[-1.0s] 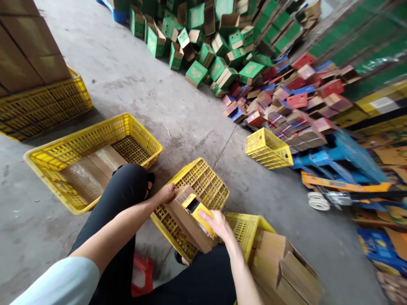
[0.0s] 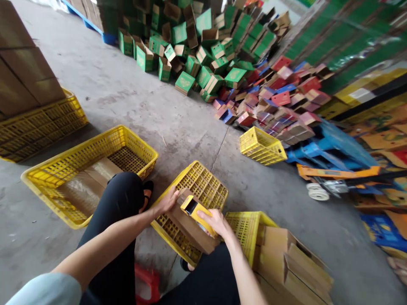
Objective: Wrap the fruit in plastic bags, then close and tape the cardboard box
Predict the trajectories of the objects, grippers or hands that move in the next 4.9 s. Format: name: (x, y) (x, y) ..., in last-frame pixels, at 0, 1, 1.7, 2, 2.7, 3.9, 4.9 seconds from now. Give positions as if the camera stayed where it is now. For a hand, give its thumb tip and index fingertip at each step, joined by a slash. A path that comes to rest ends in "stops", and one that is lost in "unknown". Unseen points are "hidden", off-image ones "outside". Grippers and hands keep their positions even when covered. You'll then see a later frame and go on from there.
yellow tape dispenser: (198, 216) (207, 221) (209, 225) (211, 227) (210, 226) (213, 233) (217, 235)
small brown cardboard box: (189, 223) (200, 227) (203, 230) (204, 231) (205, 232) (206, 234) (204, 230)
right hand: (198, 212)/(203, 219) (203, 217)/(208, 227) (204, 219)/(209, 229) (207, 222)/(211, 232) (206, 221)/(210, 231) (209, 230)/(214, 240) (213, 232)/(218, 242)

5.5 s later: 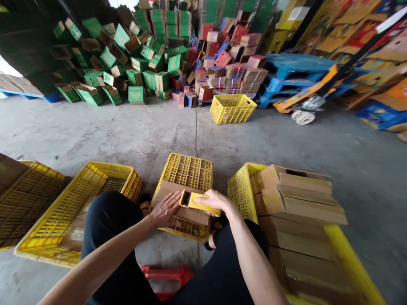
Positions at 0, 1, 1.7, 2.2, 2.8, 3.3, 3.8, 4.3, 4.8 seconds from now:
yellow tape dispenser: (200, 202) (205, 205) (202, 203) (203, 203) (205, 206) (210, 211) (208, 210) (205, 209) (211, 214)
small brown cardboard box: (183, 204) (182, 205) (180, 197) (180, 196) (182, 197) (184, 199) (185, 199) (182, 195) (182, 194)
left hand: (180, 225)/(183, 197) (180, 224)/(185, 198) (183, 217)/(187, 189) (185, 216)/(187, 188) (186, 218)/(189, 190) (187, 220)/(192, 193) (190, 222)/(196, 195) (186, 218)/(194, 193) (185, 218)/(194, 195)
right hand: (195, 201)/(203, 207) (202, 203)/(210, 210) (199, 196)/(204, 206) (199, 197)/(204, 207) (202, 200)/(208, 210) (207, 205)/(213, 214) unknown

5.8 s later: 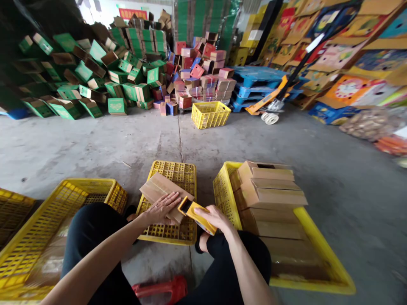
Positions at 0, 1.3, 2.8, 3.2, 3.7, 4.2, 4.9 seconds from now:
yellow tape dispenser: (197, 215) hidden hidden (204, 220) (210, 228) (187, 216) (178, 211)
small brown cardboard box: (166, 198) (167, 197) (170, 199) (168, 198) (170, 220) (158, 223) (149, 220)
left hand: (175, 223)/(181, 198) (185, 236)/(190, 206) (154, 181)/(154, 179) (147, 178)/(150, 182) unknown

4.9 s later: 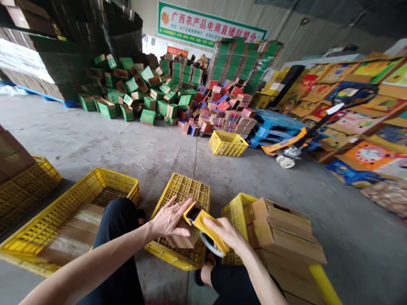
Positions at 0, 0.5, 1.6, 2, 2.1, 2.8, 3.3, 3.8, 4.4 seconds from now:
yellow tape dispenser: (207, 227) (210, 233) (212, 238) (213, 240) (214, 241) (212, 244) (221, 253) (219, 257) (218, 262)
small brown cardboard box: (182, 227) (179, 219) (183, 217) (184, 219) (184, 219) (186, 218) (183, 218) (185, 218) (186, 215)
left hand: (189, 237)/(192, 199) (183, 232)/(190, 203) (188, 248)/(199, 210) unknown
right hand: (203, 217)/(209, 234) (209, 222)/(214, 237) (212, 229)/(217, 245) (213, 231)/(218, 245) (212, 232)/(217, 244) (209, 233)/(213, 242) (218, 242)/(223, 253) (217, 246)/(219, 256) (217, 252)/(219, 262)

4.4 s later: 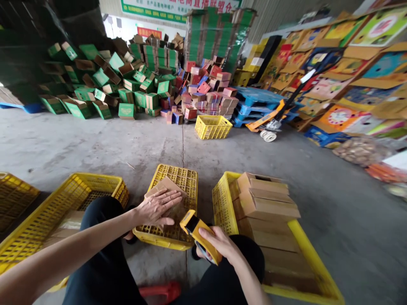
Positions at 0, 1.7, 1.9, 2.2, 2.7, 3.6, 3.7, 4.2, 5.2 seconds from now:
yellow tape dispenser: (201, 236) (185, 224) (173, 210) (169, 205) (174, 212) (177, 215) (177, 215) (178, 217) (189, 224)
small brown cardboard box: (165, 200) (167, 217) (165, 214) (166, 211) (170, 218) (172, 219) (172, 219) (174, 219) (175, 220)
right hand: (199, 227)/(203, 235) (180, 216)/(188, 226) (169, 203)/(175, 214) (162, 196)/(166, 207) (168, 209)/(175, 215) (172, 209)/(178, 219) (173, 210)/(179, 219) (173, 211)/(178, 221) (184, 217)/(191, 226)

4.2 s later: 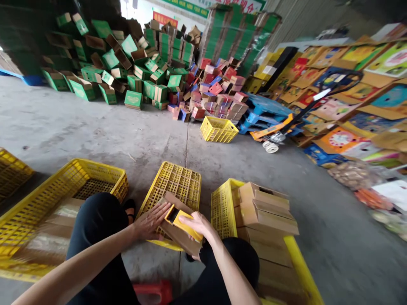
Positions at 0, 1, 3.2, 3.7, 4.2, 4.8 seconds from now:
yellow tape dispenser: (184, 223) (196, 232) (196, 232) (197, 239) (199, 245) (192, 238)
small brown cardboard box: (179, 225) (180, 225) (179, 216) (180, 217) (180, 218) (178, 211)
left hand: (164, 241)/(170, 209) (163, 241)/(172, 209) (176, 234)/(185, 210) (176, 236)/(185, 211) (175, 238)/(186, 216) (175, 234)/(187, 212)
right hand: (181, 217)/(185, 227) (191, 224)/(197, 234) (196, 222)/(199, 235) unknown

